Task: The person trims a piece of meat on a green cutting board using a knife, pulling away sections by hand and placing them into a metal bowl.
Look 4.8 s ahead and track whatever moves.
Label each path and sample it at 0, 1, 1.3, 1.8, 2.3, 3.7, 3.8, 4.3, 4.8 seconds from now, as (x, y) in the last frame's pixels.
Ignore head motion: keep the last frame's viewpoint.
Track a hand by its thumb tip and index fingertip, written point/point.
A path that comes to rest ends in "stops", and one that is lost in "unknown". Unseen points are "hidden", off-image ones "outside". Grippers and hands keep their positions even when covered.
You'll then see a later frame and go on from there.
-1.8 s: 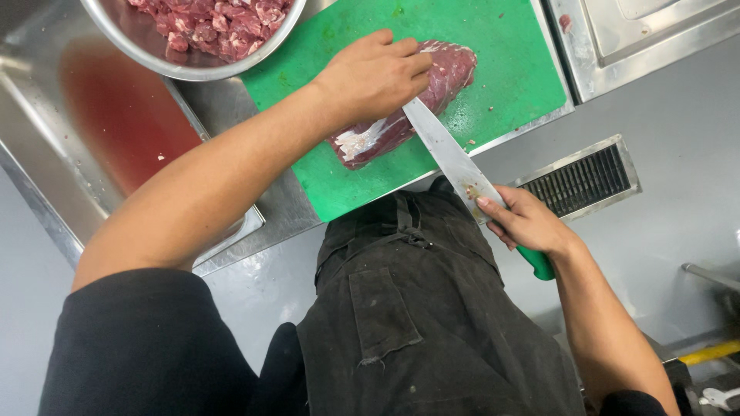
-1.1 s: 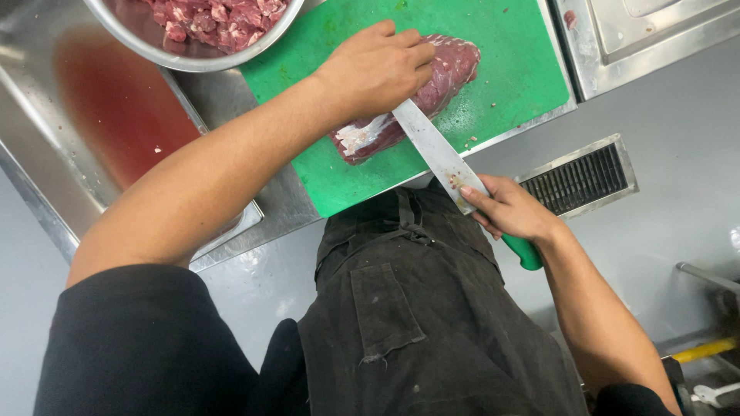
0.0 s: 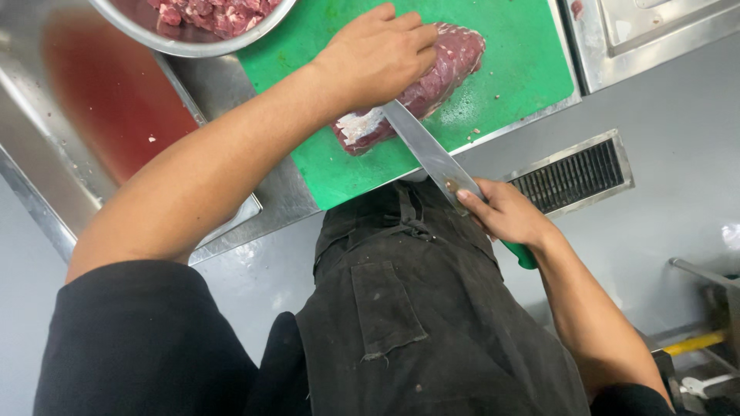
green-handled chef's knife: (453, 181) (459, 188) (462, 194) (446, 184) (444, 185) (492, 184) (493, 185) (454, 194) (443, 188)
left hand: (414, 69)/(412, 66) (409, 72)/(407, 61) (411, 68)/(408, 60) (410, 66)/(409, 59) (410, 66)/(411, 57) (358, 135)/(356, 122) (359, 130)/(353, 122) (359, 120)/(363, 106) (368, 119)/(369, 106)
right hand: (464, 197)/(465, 210) (468, 201)/(465, 204) (467, 203)/(469, 216) (455, 197)/(457, 209) (453, 201)/(457, 216) (500, 211)/(503, 227) (501, 209)/(505, 225) (467, 212)/(470, 225) (449, 198)/(452, 211)

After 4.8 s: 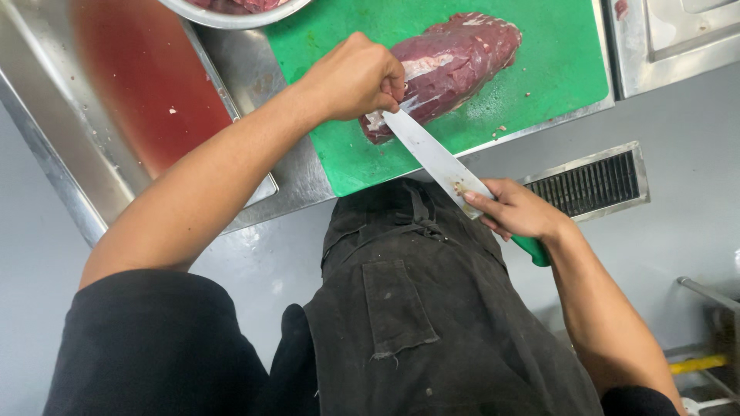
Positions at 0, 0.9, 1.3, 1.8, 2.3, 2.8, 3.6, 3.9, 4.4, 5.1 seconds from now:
green-handled chef's knife: (460, 186) (442, 180) (435, 204) (530, 188) (505, 192) (480, 175) (467, 169) (474, 192) (478, 205) (522, 140)
thin strip of white sinew: (380, 113) (370, 112) (393, 71) hidden hidden hidden hidden hidden hidden hidden
left hand: (391, 110)/(394, 96) (385, 101)/(386, 91) (386, 73)/(383, 62) unknown
right hand: (466, 196)/(467, 210) (441, 184)/(440, 197) (447, 208)/(448, 220) (534, 211)/(530, 227) (513, 214)/(515, 233) (489, 202)/(481, 203) (476, 192)/(470, 200) (482, 211)/(476, 218) (489, 224)/(489, 240) (523, 179)/(509, 185)

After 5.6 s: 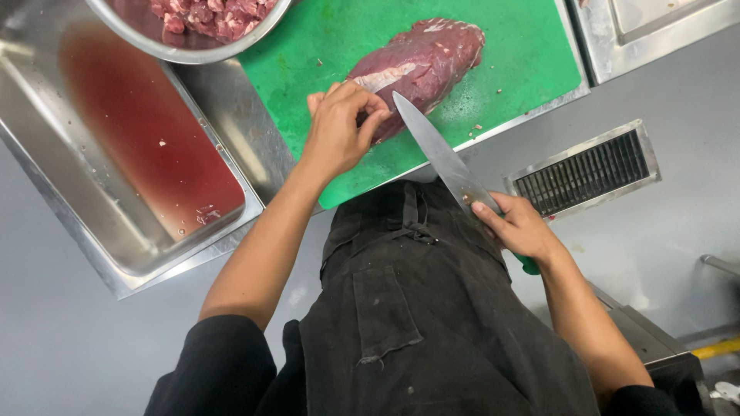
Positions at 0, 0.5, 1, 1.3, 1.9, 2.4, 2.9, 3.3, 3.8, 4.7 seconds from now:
green-handled chef's knife: (461, 184) (458, 188) (455, 202) (450, 202) (477, 226) (465, 214) (450, 197) (472, 217) (464, 213) (512, 172)
left hand: (384, 115)/(379, 114) (396, 95)/(389, 94) (397, 100)/(389, 96) (398, 100)/(390, 96) (375, 96)/(368, 95) (372, 126)/(371, 109) (368, 138)/(362, 122) (371, 145)/(369, 115) (375, 151)/(375, 121) (381, 124)/(374, 100)
right hand: (477, 207)/(474, 213) (466, 202)/(466, 214) (461, 213)/(467, 230) (458, 216)/(466, 232) (487, 242)/(490, 260) (475, 231)/(478, 247) (461, 213)/(461, 228) (486, 234)/(493, 254) (474, 229)/(482, 247) (521, 189)/(520, 206)

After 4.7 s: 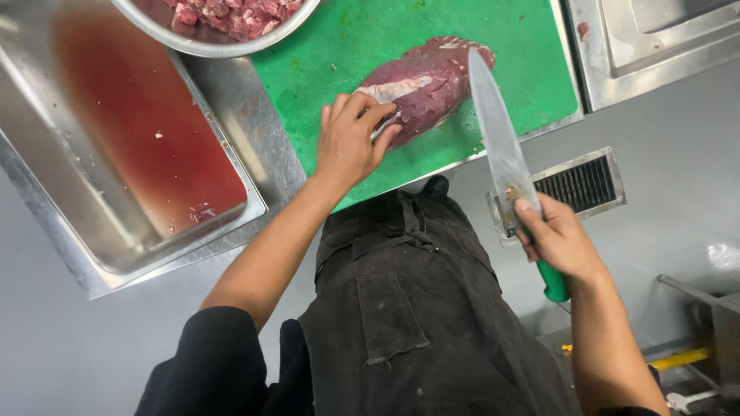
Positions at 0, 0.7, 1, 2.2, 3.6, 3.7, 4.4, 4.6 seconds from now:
green-handled chef's knife: (513, 185) (487, 197) (471, 199) (447, 188) (442, 192) (441, 191) (434, 193) (426, 187)
left hand: (394, 129)/(390, 106) (375, 121)/(388, 117) (383, 113)/(382, 111) (387, 115)/(382, 105) (386, 105)/(382, 98) stops
right hand: (522, 202)/(519, 218) (496, 214)/(493, 229) (482, 213)/(486, 231) (452, 198)/(452, 213) (446, 200)/(448, 216) (448, 202)/(444, 214) (439, 200)/(437, 214) (433, 195)/(432, 209)

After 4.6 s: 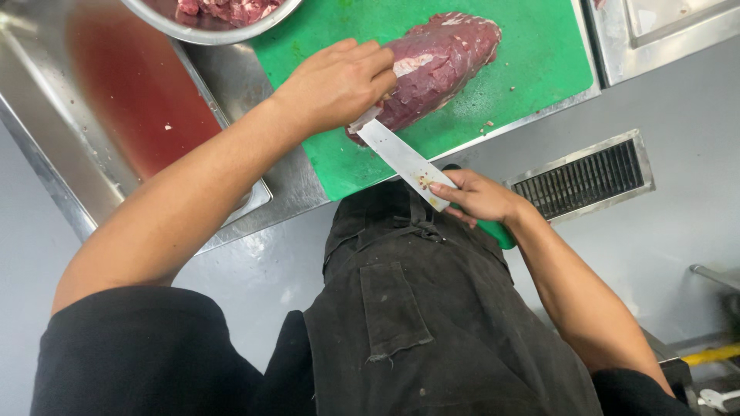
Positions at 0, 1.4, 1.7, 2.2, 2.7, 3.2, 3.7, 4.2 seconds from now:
green-handled chef's knife: (428, 180) (461, 204) (464, 203) (446, 149) (462, 183) (453, 188) (450, 184) (463, 187)
left hand: (378, 98)/(378, 87) (351, 126)/(348, 122) (349, 129)/(346, 125) (347, 129)/(344, 126) (348, 122)/(347, 112) stops
right hand: (435, 189)/(434, 202) (472, 218)/(473, 235) (474, 213)/(471, 230) (462, 169)/(457, 183) (471, 198)/(469, 215) (463, 201)/(459, 215) (457, 194)/(454, 207) (470, 198)/(473, 218)

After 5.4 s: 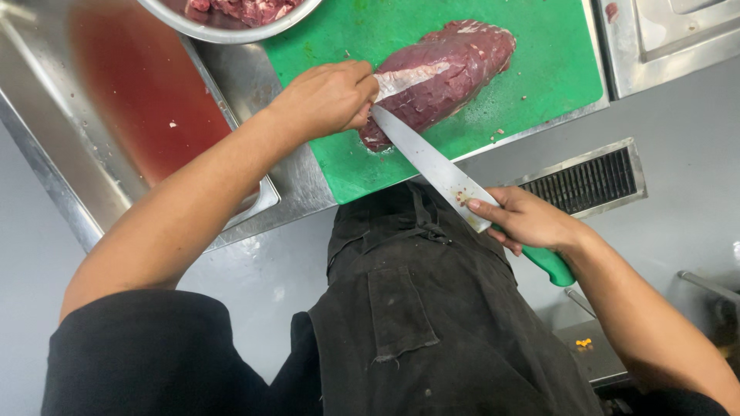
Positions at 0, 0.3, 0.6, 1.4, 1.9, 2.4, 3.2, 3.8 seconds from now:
green-handled chef's knife: (464, 194) (476, 189) (482, 189) (485, 188) (462, 190) (452, 182) (501, 199) (470, 195)
left hand: (366, 110)/(364, 97) (357, 113)/(374, 102) (361, 123)/(376, 117) (368, 118)/(371, 112) (371, 114)/(372, 106) (371, 111)/(371, 104) (348, 109)/(351, 98) (348, 135)/(349, 127)
right hand: (472, 205)/(469, 220) (482, 200)/(483, 220) (487, 204)/(487, 224) (490, 203)/(487, 221) (468, 202)/(470, 221) (453, 190)/(457, 210) (505, 212)/(506, 231) (477, 211)/(475, 225)

